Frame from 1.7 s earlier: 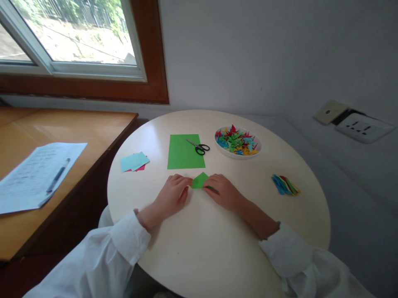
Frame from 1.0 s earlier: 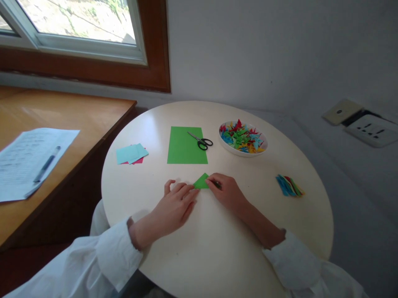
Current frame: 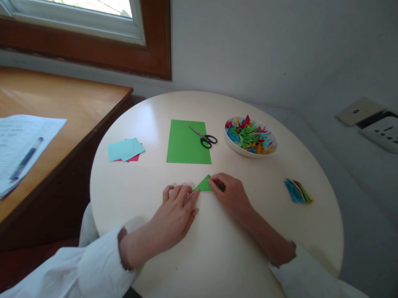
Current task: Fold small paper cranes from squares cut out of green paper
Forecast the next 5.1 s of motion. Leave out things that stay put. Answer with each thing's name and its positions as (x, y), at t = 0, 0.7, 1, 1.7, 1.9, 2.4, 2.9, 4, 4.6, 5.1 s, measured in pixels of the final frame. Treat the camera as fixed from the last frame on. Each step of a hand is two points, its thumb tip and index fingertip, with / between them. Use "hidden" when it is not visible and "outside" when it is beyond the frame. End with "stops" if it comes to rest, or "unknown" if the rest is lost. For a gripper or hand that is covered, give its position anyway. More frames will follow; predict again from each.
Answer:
left hand: (194, 208)/(199, 192) (194, 208)/(199, 195) (194, 208)/(199, 196) (194, 208)/(199, 193) (192, 209)/(201, 196) (203, 211)/(203, 191) (204, 211)/(204, 192) (203, 209)/(210, 193) (194, 210)/(199, 193) (197, 215)/(205, 197)
right hand: (210, 181)/(209, 185) (210, 181)/(209, 185) (210, 181)/(209, 185) (210, 181)/(210, 185) (209, 181)/(210, 185) (209, 181)/(209, 180) (210, 182)/(209, 183) (224, 185)/(217, 182) (223, 197)/(208, 194) (222, 198)/(208, 195)

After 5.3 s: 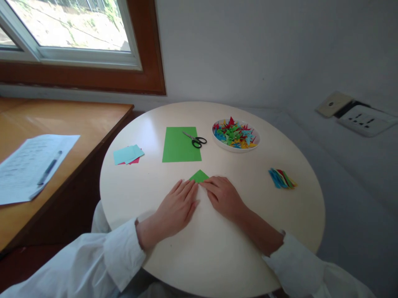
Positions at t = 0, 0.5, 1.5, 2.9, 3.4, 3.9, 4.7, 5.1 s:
small folded green paper: (200, 177) (203, 178) (194, 149) (177, 143) (182, 99) (181, 70) (166, 49) (153, 43)
black-handled scissors: (194, 139) (194, 139) (194, 139) (195, 146) (206, 124) (207, 72) (196, 83) (183, 95)
left hand: (198, 201)/(200, 186) (199, 182)/(199, 182) (192, 148)/(187, 155) (175, 138)/(177, 140) (179, 96)/(170, 97) (178, 66)/(170, 78) (178, 64)/(174, 84) (167, 57)/(168, 76)
right hand: (208, 188)/(199, 186) (207, 183)/(202, 178) (208, 148)/(207, 149) (202, 151)/(202, 149) (203, 128)/(203, 131) (185, 82)/(194, 89) (186, 91)/(187, 114) (172, 103)/(181, 121)

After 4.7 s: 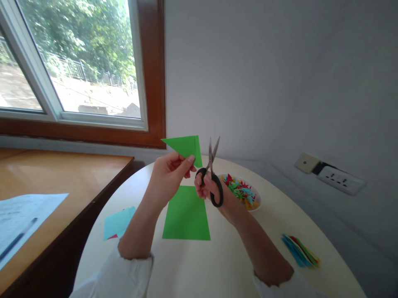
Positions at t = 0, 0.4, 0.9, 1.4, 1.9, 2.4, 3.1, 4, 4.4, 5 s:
small folded green paper: (188, 147) (179, 142) stops
black-handled scissors: (210, 167) (199, 177) (197, 179) (195, 178) (195, 178) (195, 177) (195, 177) stops
left hand: (197, 157)/(192, 169) (189, 152)/(187, 162) (193, 152)/(190, 163) (191, 153)/(190, 164) (193, 153)/(190, 164) (194, 153)/(189, 165) (194, 152)/(190, 164) (191, 153)/(189, 164) stops
right hand: (204, 176)/(199, 187) (191, 186)/(194, 196) (187, 188)/(192, 197) (184, 188)/(192, 198) stops

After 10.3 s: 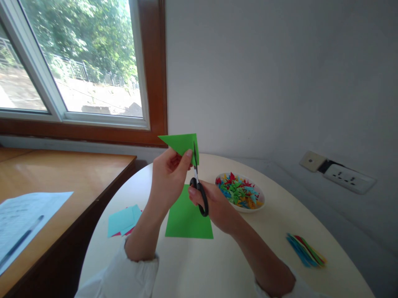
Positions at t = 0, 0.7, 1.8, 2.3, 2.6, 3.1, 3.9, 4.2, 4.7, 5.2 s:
left hand: (194, 150)/(191, 161) (195, 151)/(190, 162) (194, 151)/(191, 161) (195, 151)/(192, 161) (196, 151)/(192, 161) (195, 151)/(192, 161) (196, 150)/(191, 162) (196, 150)/(192, 162) (187, 145)/(185, 156) (189, 146)/(186, 158)

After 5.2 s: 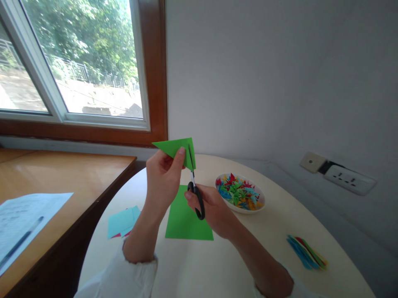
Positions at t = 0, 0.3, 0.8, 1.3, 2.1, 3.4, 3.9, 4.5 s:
small folded green paper: (179, 147) (182, 149) (184, 151) stops
right hand: (179, 192)/(195, 203) (180, 191)/(194, 203) (182, 190)/(195, 202) (182, 190)/(195, 202) (182, 189)/(195, 202) (181, 188)/(195, 203) (184, 186)/(195, 201) (184, 186)/(196, 201)

